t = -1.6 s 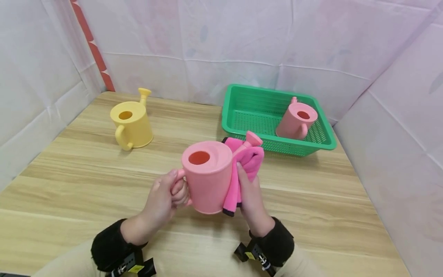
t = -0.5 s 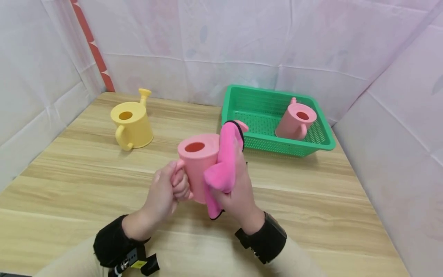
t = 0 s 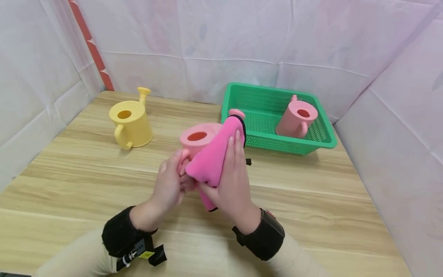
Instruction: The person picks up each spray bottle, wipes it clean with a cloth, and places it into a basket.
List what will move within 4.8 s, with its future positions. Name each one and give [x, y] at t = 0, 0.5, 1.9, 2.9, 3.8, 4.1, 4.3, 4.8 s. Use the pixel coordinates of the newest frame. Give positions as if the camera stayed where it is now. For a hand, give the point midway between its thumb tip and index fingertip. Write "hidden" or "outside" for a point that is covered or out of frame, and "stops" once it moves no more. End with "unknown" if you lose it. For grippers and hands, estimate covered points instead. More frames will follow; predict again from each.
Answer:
pink watering can: [197, 145] [195, 143] [195, 162] [195, 155] [193, 157] [193, 157] [196, 157] [191, 168]
pink cloth with black trim: [215, 158] [211, 158] [222, 165] [218, 172] [211, 169] [219, 174] [223, 176] [214, 170]
left hand: [188, 163] [189, 161] [212, 195] [219, 199] [223, 211] [214, 202] [212, 199] [217, 205]
right hand: [221, 157] [216, 162] [222, 164] [217, 160] [209, 154] [214, 163] [216, 166] [210, 163]

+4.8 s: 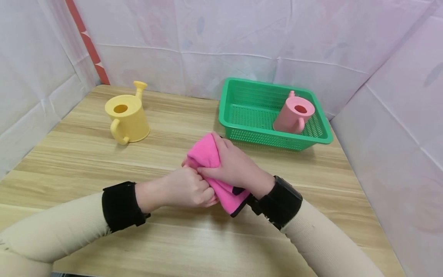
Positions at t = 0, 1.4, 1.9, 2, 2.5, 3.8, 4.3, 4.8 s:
pink watering can: [188, 162] [192, 152] [193, 154] [193, 154] [192, 154] [188, 151] stops
pink cloth with black trim: [212, 165] [218, 171] [219, 174] [219, 174] [218, 173] [211, 162] [215, 168] [215, 174]
left hand: [214, 199] [208, 189] [208, 187] [208, 188] [211, 196] [212, 190] [205, 184] [204, 188]
right hand: [207, 157] [215, 160] [219, 161] [219, 162] [213, 158] [211, 160] [218, 173] [214, 183]

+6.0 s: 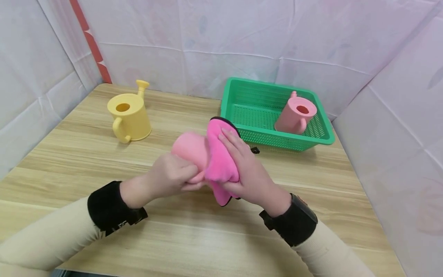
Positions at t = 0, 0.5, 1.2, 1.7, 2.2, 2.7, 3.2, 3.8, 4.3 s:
pink watering can: [194, 151] [191, 158] [199, 122] [202, 138] [203, 129] [214, 123] [197, 130] [202, 133] [203, 137]
pink cloth with black trim: [221, 159] [215, 155] [205, 160] [227, 148] [210, 163] [205, 157] [212, 160] [217, 153] hidden
left hand: [202, 182] [202, 156] [179, 131] [183, 144] [183, 138] [191, 143] [169, 133] [177, 149] [166, 147]
right hand: [223, 158] [214, 166] [200, 173] [229, 143] [200, 174] [197, 171] [211, 171] [215, 161] unknown

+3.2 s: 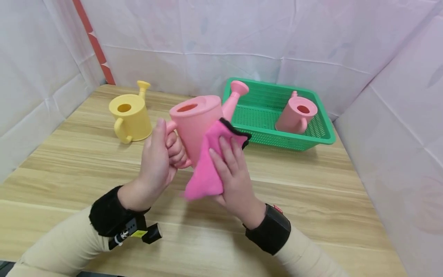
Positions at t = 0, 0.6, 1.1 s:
pink watering can: [197, 129] [202, 133] [203, 136]
left hand: [169, 132] [178, 148] [167, 146]
right hand: [211, 170] [215, 160] unknown

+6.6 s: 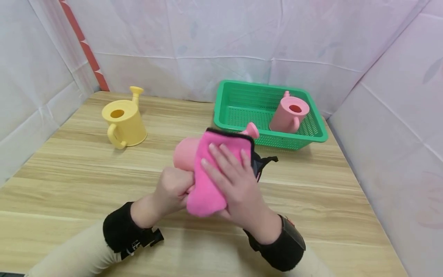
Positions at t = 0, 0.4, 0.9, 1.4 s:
pink watering can: [188, 154] [197, 157] [190, 148] [199, 158]
pink cloth with black trim: [216, 169] [228, 157] [211, 178] [231, 154]
left hand: [200, 189] [204, 191] [193, 181] [202, 192]
right hand: [211, 181] [224, 161] [203, 192] [231, 151]

